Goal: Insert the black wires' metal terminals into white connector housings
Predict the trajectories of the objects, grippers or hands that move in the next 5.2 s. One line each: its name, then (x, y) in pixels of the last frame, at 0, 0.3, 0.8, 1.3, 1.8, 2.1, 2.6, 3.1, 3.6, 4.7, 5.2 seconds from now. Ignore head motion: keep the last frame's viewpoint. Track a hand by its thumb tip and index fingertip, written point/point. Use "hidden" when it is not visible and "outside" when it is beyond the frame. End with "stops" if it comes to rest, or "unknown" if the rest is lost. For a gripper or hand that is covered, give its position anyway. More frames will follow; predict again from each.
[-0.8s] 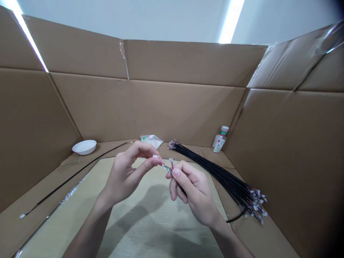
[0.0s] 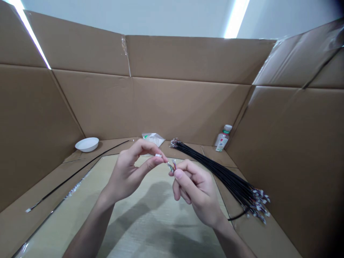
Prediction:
black cable with metal terminals: (185, 193) (182, 171) (181, 174) (177, 179) (186, 167) (189, 167) (194, 170) (195, 169) (192, 170) (223, 211) (220, 212)
small white connector housing: (158, 156) (161, 159) (162, 161) hidden hidden hidden (171, 160) (174, 165) (174, 165) (175, 163) (163, 168)
left hand: (160, 158)/(160, 157) (162, 162)/(163, 161) (164, 165)/(169, 156) (165, 169)/(167, 172) (169, 172)/(173, 175) (165, 170)/(172, 171) (174, 160)/(174, 158) (175, 163)/(180, 156) (174, 165)/(180, 158) (175, 164)/(174, 159) (161, 164)/(172, 158)
right hand: (175, 170)/(171, 176) (176, 174)/(176, 170) (171, 180)/(173, 188) (165, 183)/(167, 183) (179, 171)/(180, 175) (179, 170)/(182, 179) (182, 172)/(183, 174) (182, 172)/(181, 174) (181, 172)/(180, 174) (177, 168)/(179, 170) (171, 170)/(175, 174)

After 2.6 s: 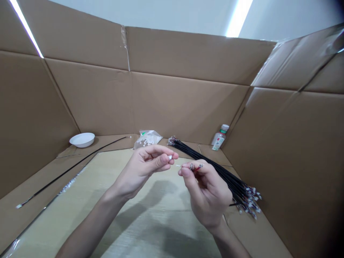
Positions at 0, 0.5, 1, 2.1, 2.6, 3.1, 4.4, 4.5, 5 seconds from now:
black cable with metal terminals: (193, 168) (194, 167) (191, 167) (221, 208) (218, 209) (219, 211) (185, 179) (184, 179) (176, 180)
small white connector housing: (170, 157) (174, 162) (173, 163) (174, 160) (163, 165) (164, 164) (171, 172) stops
left hand: (174, 158)/(174, 156) (175, 161)/(180, 154) (174, 163)/(180, 155) (174, 161)/(174, 156) (161, 161)/(172, 156) (160, 159)/(170, 162) (174, 171)/(167, 160) (173, 172)/(167, 159) (169, 170)/(164, 158)
right hand: (181, 169)/(183, 171) (182, 170)/(181, 171) (180, 169)/(180, 171) (177, 165)/(178, 167) (171, 168)/(174, 171) (170, 169)/(172, 170) (181, 177)/(178, 181) (179, 177)/(176, 181) (175, 179)/(170, 181)

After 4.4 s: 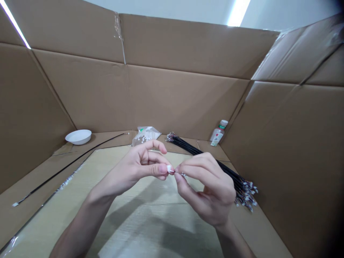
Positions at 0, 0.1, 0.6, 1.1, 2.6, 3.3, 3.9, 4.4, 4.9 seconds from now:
black cable with metal terminals: (183, 175) (182, 175) (174, 176) (174, 174) (195, 209) (187, 198) (188, 197) (185, 193) (192, 201)
small white connector housing: (169, 168) (168, 169) (167, 167) (168, 166) (163, 163) (159, 166) (162, 164) (164, 166) (172, 161)
left hand: (172, 167)/(165, 156) (171, 168)/(165, 155) (167, 166)/(162, 154) (170, 169)/(158, 155) (163, 161)/(167, 150) (160, 165)/(169, 154) (159, 166)/(171, 159) (163, 165)/(163, 168) (173, 161)/(162, 148)
right hand: (179, 173)/(176, 177) (177, 173)/(174, 178) (173, 175)/(168, 177) (175, 171)/(169, 174) (171, 162)/(172, 164) (166, 167)/(168, 170) (169, 162)/(166, 165) (171, 160)/(171, 169) (178, 156)/(178, 171)

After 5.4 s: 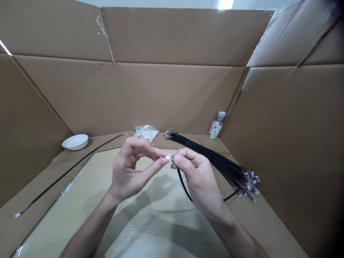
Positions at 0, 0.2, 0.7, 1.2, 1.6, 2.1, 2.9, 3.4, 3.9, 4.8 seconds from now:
black cable with metal terminals: (190, 199) (191, 200) (194, 203) (191, 200) (193, 211) (195, 214) (196, 214) (181, 193) (185, 194) (171, 166)
small white connector housing: (168, 158) (166, 159) (166, 158) (166, 155) (164, 155) (163, 155) (160, 155) (157, 154) (160, 157) (164, 162)
left hand: (165, 161)/(153, 154) (164, 161)/(155, 157) (161, 159)/(154, 159) (164, 156)/(151, 154) (163, 154)/(156, 143) (160, 156)/(164, 161) (157, 158)/(168, 162) (155, 156)/(162, 153) (156, 159)/(164, 157) (162, 161)/(161, 167)
right hand: (172, 155)/(174, 167) (171, 156)/(174, 167) (170, 155)/(172, 165) (170, 153)/(171, 162) (167, 152)/(165, 159) (165, 152)/(165, 162) (167, 152)/(165, 159) (165, 156)/(166, 158) (167, 155)/(166, 159) (175, 164)/(173, 173)

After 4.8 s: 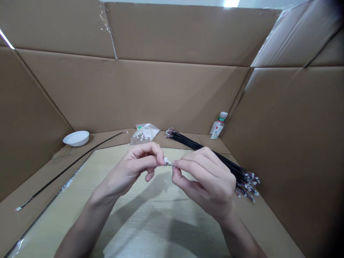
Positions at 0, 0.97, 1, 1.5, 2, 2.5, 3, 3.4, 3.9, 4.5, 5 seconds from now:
black cable with metal terminals: (173, 164) (171, 169) (171, 169) (168, 172) (191, 203) (190, 202) (189, 199) (189, 197) (188, 195) (186, 192) (185, 193)
small white connector housing: (166, 161) (165, 166) (165, 166) (164, 168) (162, 163) (159, 166) (157, 164) (157, 164) (156, 162) (155, 163) (153, 168)
left hand: (164, 159)/(162, 165) (165, 164)/(159, 163) (166, 165)/(157, 162) (169, 167)/(147, 158) (164, 161)/(154, 149) (160, 164)/(165, 164) (156, 163)/(168, 165) (156, 161)/(166, 161) (154, 161)/(163, 154) (153, 162)/(168, 162) (149, 168)/(169, 167)
right hand: (177, 163)/(175, 171) (175, 172)/(173, 174) (175, 172)/(173, 175) (174, 175)/(168, 178) (167, 163)/(169, 168) (161, 168)/(165, 172) (162, 169)/(165, 168) (162, 163)/(165, 167) (165, 158)/(168, 167) (163, 156)/(165, 165) (158, 160)/(160, 168)

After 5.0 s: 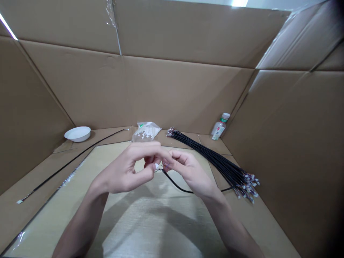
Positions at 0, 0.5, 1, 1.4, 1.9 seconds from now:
black cable with metal terminals: (188, 191) (188, 191) (183, 183) (184, 187) (171, 166)
small white connector housing: (157, 166) (157, 154) (159, 155) (161, 155) (162, 164)
left hand: (153, 166)/(173, 166) (157, 153)/(161, 154) (159, 152)/(162, 155) (163, 152)/(164, 153) (162, 163)/(158, 150)
right hand: (162, 158)/(163, 167) (164, 158)/(167, 158) (167, 154)/(166, 161) (170, 154)/(171, 158) (172, 165)/(170, 171)

